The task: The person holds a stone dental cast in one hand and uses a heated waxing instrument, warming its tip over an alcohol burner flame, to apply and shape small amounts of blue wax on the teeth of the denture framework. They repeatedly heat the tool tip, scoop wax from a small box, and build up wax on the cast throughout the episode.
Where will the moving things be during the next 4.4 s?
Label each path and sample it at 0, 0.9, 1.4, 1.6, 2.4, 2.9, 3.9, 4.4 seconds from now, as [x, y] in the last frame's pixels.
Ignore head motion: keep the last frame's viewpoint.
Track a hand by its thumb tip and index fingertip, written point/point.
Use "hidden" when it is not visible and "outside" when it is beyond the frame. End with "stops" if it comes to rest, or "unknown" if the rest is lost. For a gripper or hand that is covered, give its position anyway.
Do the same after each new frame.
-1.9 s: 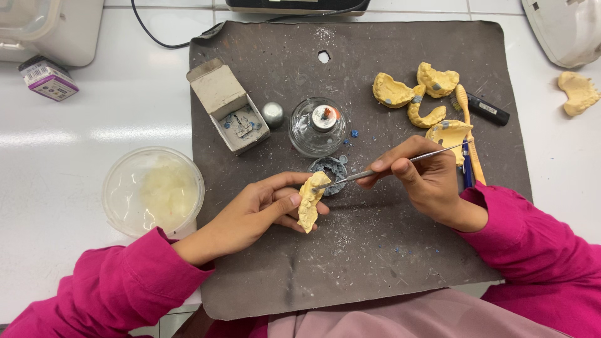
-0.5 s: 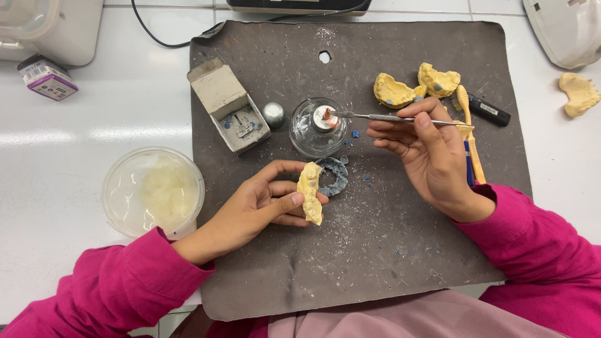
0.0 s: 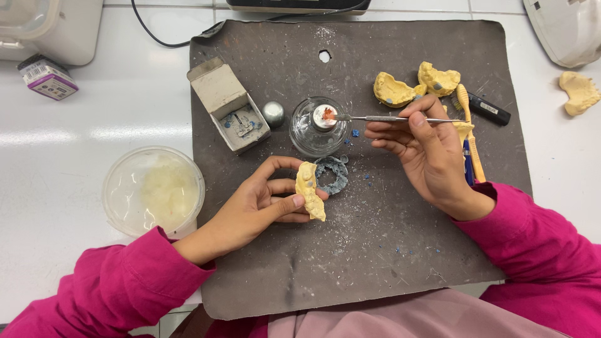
metal waxing spatula: [395, 119] [397, 116] [392, 123] [392, 121] [385, 131] [389, 157] [396, 161] [397, 161]
right hand: [417, 116]/[407, 117] [420, 113]/[406, 114] [420, 102]/[400, 117] [412, 103]/[393, 119] [409, 111]/[389, 127] [418, 148]/[395, 153] [420, 159]/[396, 157] [420, 159]/[396, 158]

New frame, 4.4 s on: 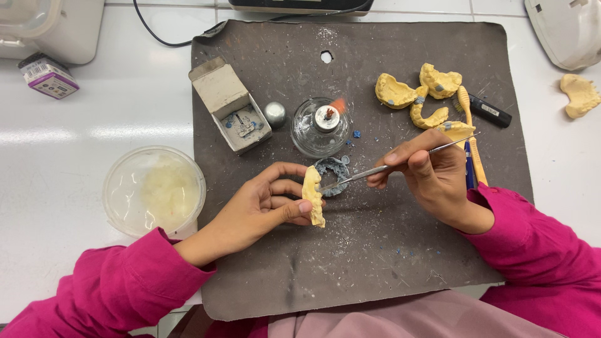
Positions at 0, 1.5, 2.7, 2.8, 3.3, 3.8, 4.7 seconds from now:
metal waxing spatula: [398, 162] [405, 129] [387, 113] [387, 114] [385, 112] [398, 118] [381, 123]
right hand: [421, 160]/[397, 159] [433, 120]/[413, 126] [416, 111]/[394, 106] [416, 110]/[394, 107] [414, 110]/[392, 107] [419, 101]/[400, 116] [398, 104]/[380, 120]

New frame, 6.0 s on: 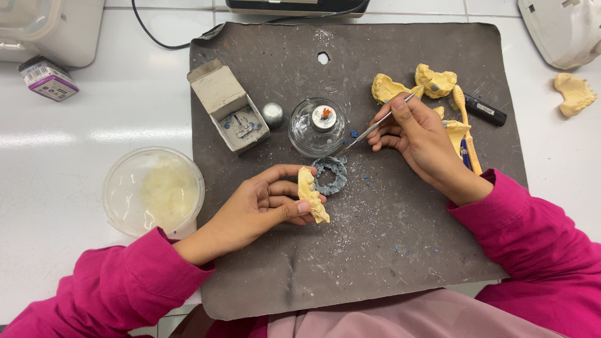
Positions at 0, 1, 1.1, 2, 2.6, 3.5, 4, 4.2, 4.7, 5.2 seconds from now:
metal waxing spatula: [379, 121] [391, 103] [394, 108] [383, 152] stops
right hand: [400, 100]/[381, 117] [426, 92]/[397, 100] [425, 95]/[396, 104] [405, 141]/[382, 148] stops

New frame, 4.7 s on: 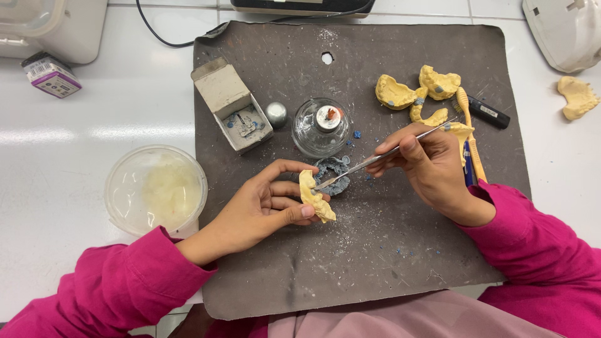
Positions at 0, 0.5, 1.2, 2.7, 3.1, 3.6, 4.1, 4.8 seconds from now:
metal waxing spatula: [385, 154] [385, 154] [382, 158] [394, 114] [393, 115] [394, 115] [406, 114] [382, 125]
left hand: [309, 209]/[315, 172] [309, 209]/[314, 172] [308, 208]/[316, 170] [305, 203]/[314, 167] [302, 201]/[317, 163] [303, 198]/[318, 163] [294, 182]/[317, 168] [292, 179]/[319, 170]
right hand: [411, 143]/[385, 150] [410, 143]/[385, 149] [408, 148]/[383, 153] [425, 113]/[398, 107] [423, 113]/[397, 107] [425, 111]/[398, 107] [425, 99]/[402, 115] [399, 107]/[381, 120]

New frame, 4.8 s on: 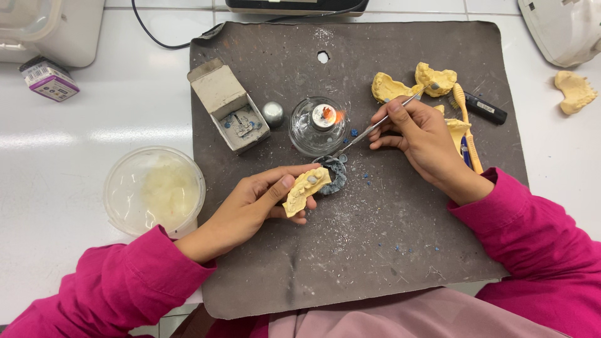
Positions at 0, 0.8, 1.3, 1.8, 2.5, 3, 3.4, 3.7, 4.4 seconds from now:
yellow stone dental cast segment: [305, 190] [306, 187] [310, 177] [312, 182] stops
metal waxing spatula: [379, 123] [378, 121] [385, 117] [388, 139] [392, 143] stops
left hand: [290, 178]/[317, 169] [287, 182]/[317, 166] [289, 181]/[315, 157] [293, 182]/[319, 165] stops
right hand: [396, 105]/[378, 118] [398, 94]/[377, 111] [404, 82]/[381, 101] [410, 121]/[387, 128] [417, 134]/[391, 136] [416, 131]/[392, 135] [418, 129]/[395, 133] stops

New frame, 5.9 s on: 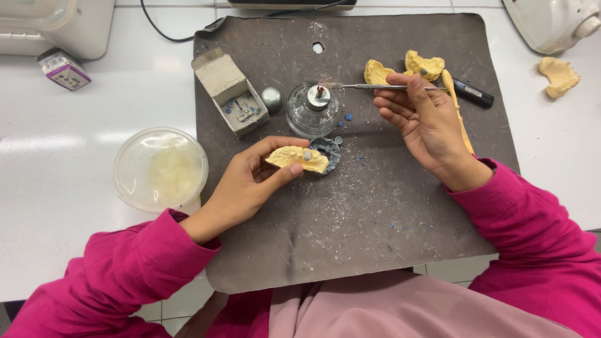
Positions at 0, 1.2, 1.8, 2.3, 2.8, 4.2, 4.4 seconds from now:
metal waxing spatula: [382, 86] [383, 101] [380, 107] [380, 106] [379, 107] [375, 140] [375, 140]
left hand: [297, 168]/[306, 147] [293, 164]/[296, 157] [292, 161]/[295, 158] [293, 162]/[296, 158] [294, 162]/[296, 159] [298, 174]/[292, 154] [299, 174]/[292, 154]
right hand: [419, 78]/[390, 79] [393, 72]/[373, 88] [396, 72]/[375, 90] [386, 80]/[371, 95] [392, 76]/[373, 95] [402, 126]/[377, 132] [402, 128]/[378, 133]

